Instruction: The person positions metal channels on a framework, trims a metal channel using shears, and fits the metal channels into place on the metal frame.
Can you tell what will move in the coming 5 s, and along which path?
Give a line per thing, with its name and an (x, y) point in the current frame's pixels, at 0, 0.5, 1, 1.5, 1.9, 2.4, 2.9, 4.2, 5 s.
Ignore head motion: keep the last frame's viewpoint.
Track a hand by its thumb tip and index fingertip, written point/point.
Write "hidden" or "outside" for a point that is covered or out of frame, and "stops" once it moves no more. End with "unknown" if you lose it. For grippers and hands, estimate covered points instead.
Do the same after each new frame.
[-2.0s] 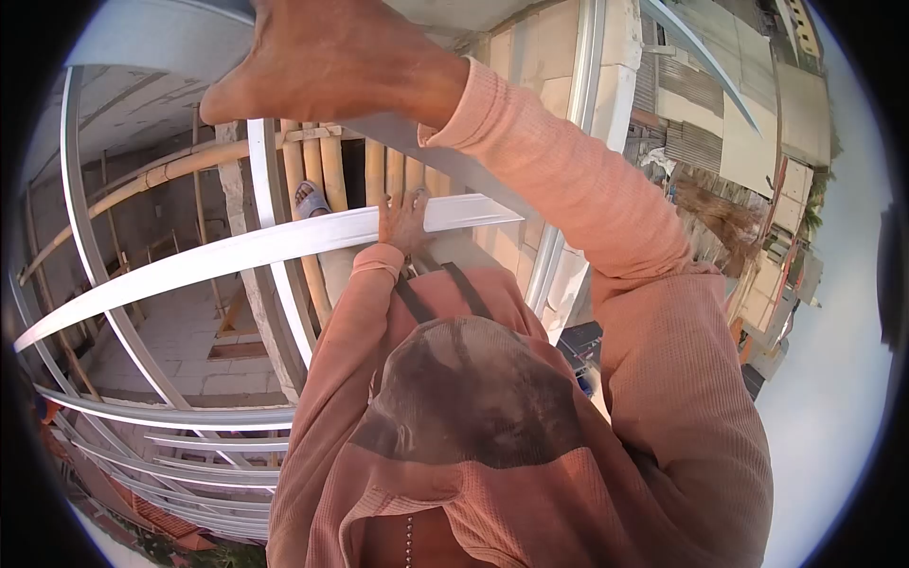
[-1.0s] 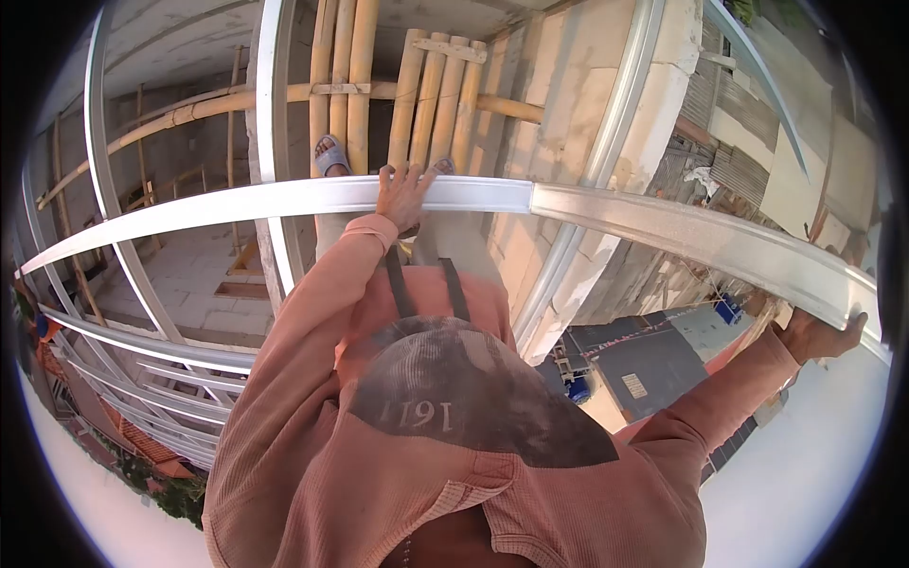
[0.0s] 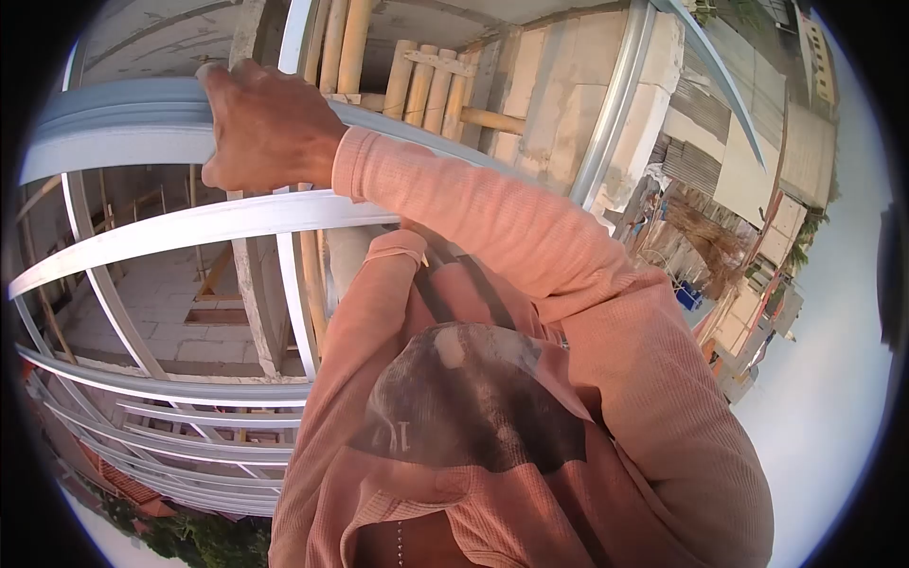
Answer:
long silver metal channel: (305, 212) (515, 205) (521, 206) (412, 197) (331, 196) (517, 214) (495, 207) (201, 211) (172, 237)
right hand: (221, 148)/(224, 93) (794, 241)/(789, 219) (790, 288)/(786, 256) unknown

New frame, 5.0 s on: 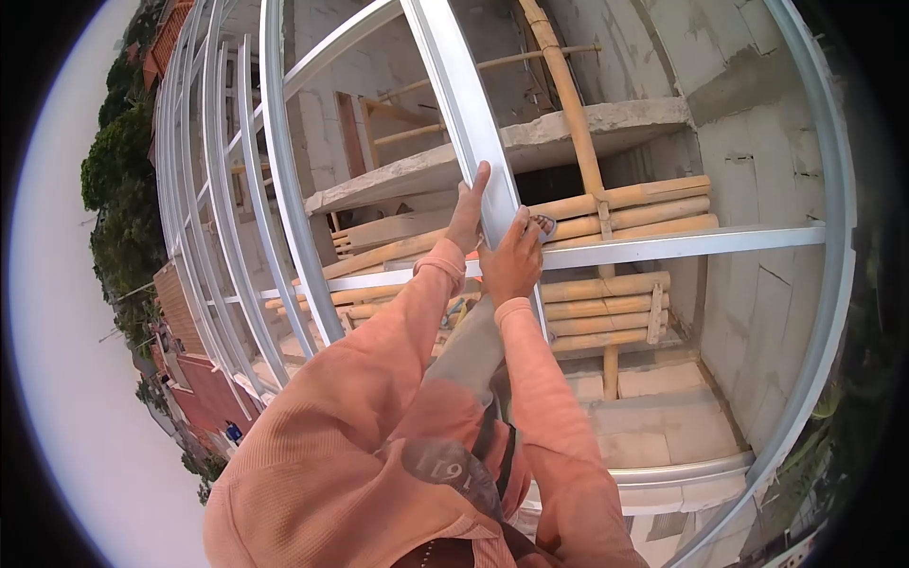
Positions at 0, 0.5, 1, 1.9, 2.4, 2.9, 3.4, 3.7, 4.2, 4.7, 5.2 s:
long silver metal channel: (476, 135) (476, 163) (587, 351) (614, 476) (633, 509) (591, 304) (623, 469) (630, 501) (632, 520) (588, 305) (623, 501)
left hand: (480, 173)/(483, 179) (470, 183)/(490, 188) (552, 198)/(552, 208) (550, 189)/(538, 189) (563, 199)/(544, 203) (557, 203)/(543, 215) (567, 204)/(550, 216) (561, 195)/(543, 195) (563, 197)/(544, 195) (552, 204)/(537, 209) (567, 208)/(551, 211)
right hand: (485, 243)/(527, 208) (491, 243)/(521, 210) (711, 496)/(789, 454) outside unknown

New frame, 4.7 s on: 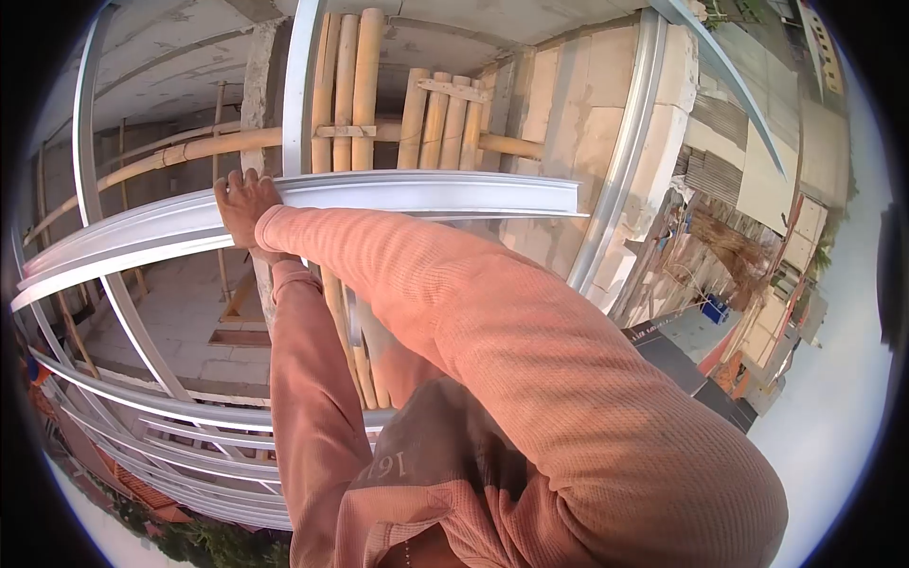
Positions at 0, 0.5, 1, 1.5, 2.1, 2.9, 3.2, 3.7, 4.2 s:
long silver metal channel: (348, 193) (542, 220) (554, 199) (395, 211) (464, 225) (572, 200) (541, 214) (344, 213) hidden
left hand: (238, 226)/(261, 227) (230, 221)/(255, 219) (230, 223)/(251, 210) (228, 220)/(255, 219) (229, 222)/(256, 222) (229, 225)/(248, 220) (229, 222)/(252, 213) (238, 237)/(260, 236) unknown
right hand: (234, 217)/(225, 177) (833, 102)/(781, 26) (820, 278)/(817, 253) (251, 28)/outside (734, 24)/outside (841, 291)/(836, 250) unknown

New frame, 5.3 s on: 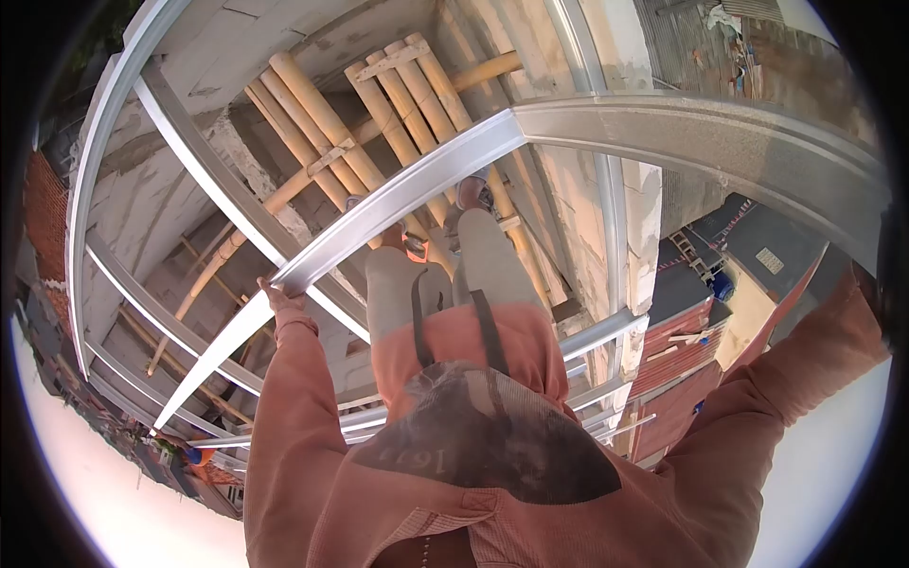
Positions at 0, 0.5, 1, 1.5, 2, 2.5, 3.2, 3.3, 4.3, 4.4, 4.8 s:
long silver metal channel: (469, 152) (401, 246) (292, 431) (271, 286) (312, 275) (337, 237) (334, 212) (319, 205) (237, 189) (258, 198) (316, 214)
blue-handled metal shears: (481, 258) (481, 258) (481, 258) (481, 258) (481, 258) (481, 258) (481, 258) (481, 258) (487, 282) (499, 284) (524, 267)

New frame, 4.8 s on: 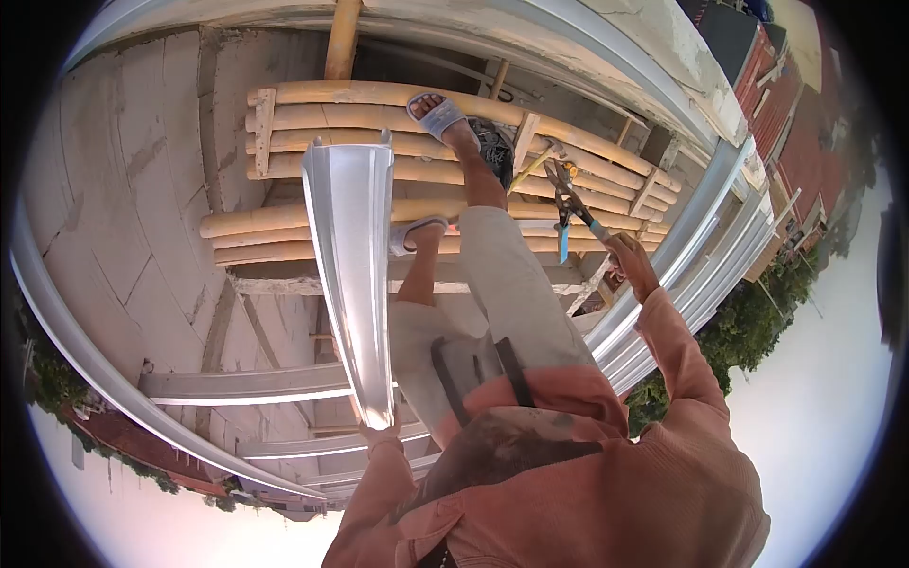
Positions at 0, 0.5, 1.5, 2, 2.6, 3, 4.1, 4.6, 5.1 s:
long silver metal channel: (358, 291) (381, 287) (351, 264) (358, 261) (365, 254) stops
blue-handled metal shears: (570, 206) (519, 251) (530, 197) (508, 195) (500, 166) (495, 168) (495, 171) (495, 191) (508, 181)
left hand: (355, 421)/(370, 413) (350, 417)/(359, 425) (389, 315)/(316, 302) (388, 318)/(324, 301) (392, 313)/(329, 295) (394, 314)/(329, 299) (400, 309)/(331, 298) (402, 305)/(335, 303) (402, 313)/(336, 301)
right hand: (604, 239)/(607, 249) (559, 287)/(554, 259) (609, 274)/(570, 219) (604, 239)/(568, 215) (536, 196)/(539, 203) (546, 188)/(527, 208) (533, 192)/(531, 205) (529, 220)/(542, 220) (534, 204)/(547, 219)

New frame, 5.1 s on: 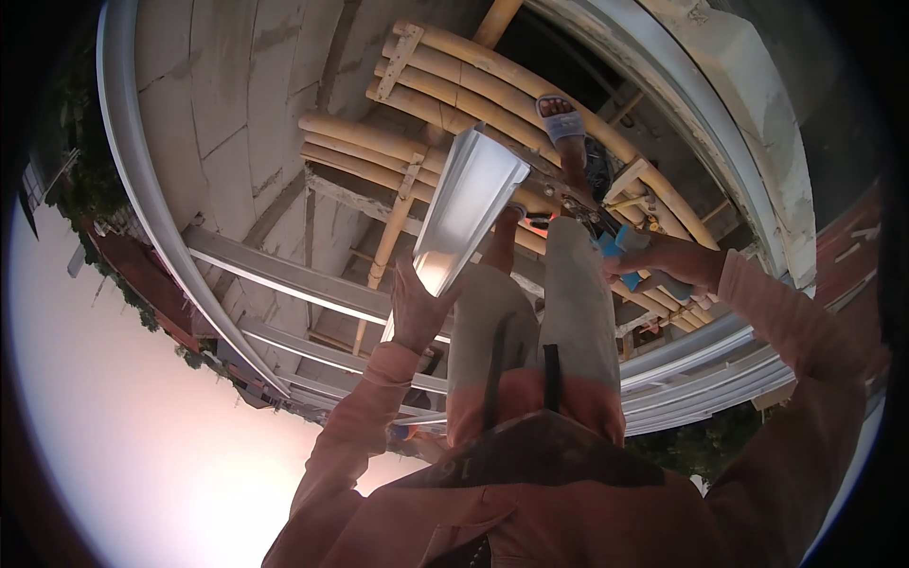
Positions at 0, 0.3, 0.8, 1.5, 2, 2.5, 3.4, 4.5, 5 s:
long silver metal channel: (456, 223) (461, 221) (461, 219) (474, 222) (472, 224) (473, 222) (478, 224) stops
blue-handled metal shears: (598, 224) (601, 196) (592, 232) (608, 228) (606, 230) (613, 220) (616, 219) (624, 230) (633, 220)
left hand: (461, 283)/(412, 247) (464, 280)/(414, 246) (466, 280)/(415, 246) (474, 285)/(427, 248) (474, 284)/(425, 246) (475, 287)/(428, 251) stops
right hand: (610, 260)/(613, 273) (617, 227)/(628, 252) (596, 268)/(596, 264) (630, 273)/(627, 274) (617, 259)/(611, 277) (641, 281)/(638, 274) (630, 269)/(640, 269) (628, 273)/(627, 265) (650, 273)/(667, 263)

